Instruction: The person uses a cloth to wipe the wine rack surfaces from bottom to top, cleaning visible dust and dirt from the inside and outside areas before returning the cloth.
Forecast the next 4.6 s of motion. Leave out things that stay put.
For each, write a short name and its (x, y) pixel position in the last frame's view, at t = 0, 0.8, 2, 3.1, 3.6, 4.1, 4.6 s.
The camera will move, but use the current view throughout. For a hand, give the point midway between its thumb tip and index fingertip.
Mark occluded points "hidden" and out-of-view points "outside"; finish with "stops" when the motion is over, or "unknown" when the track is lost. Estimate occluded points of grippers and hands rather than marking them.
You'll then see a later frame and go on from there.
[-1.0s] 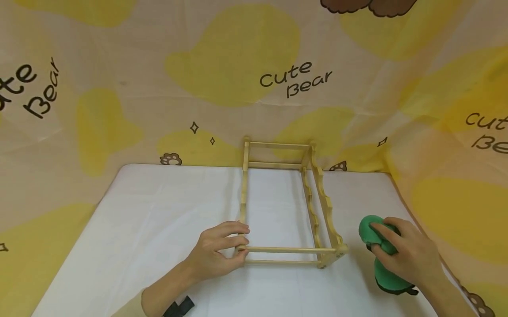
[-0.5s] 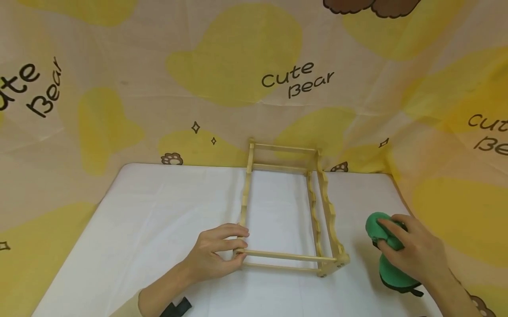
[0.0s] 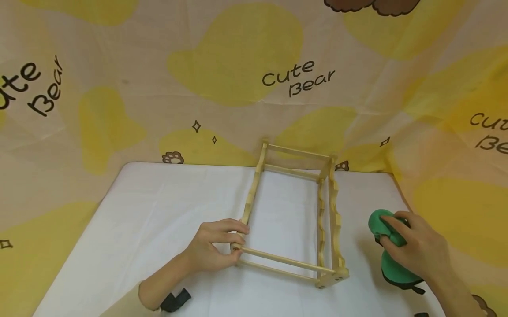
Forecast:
wooden wine rack: (291, 215) (294, 218) (290, 220) (288, 202) stops
left hand: (239, 249) (237, 239) (221, 218) (218, 173) (240, 215) (256, 244) (253, 248)

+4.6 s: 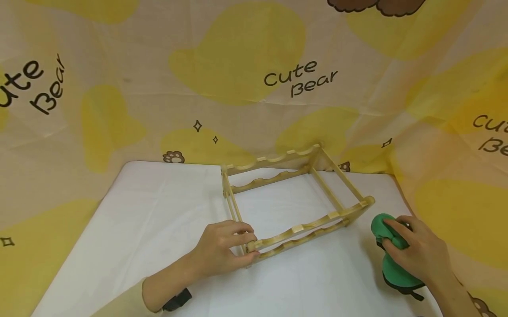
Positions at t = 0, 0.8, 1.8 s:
green cleaning cloth: (396, 254) (397, 250) (385, 237)
left hand: (253, 248) (230, 235) (225, 230)
right hand: (385, 232) (386, 227) (374, 214)

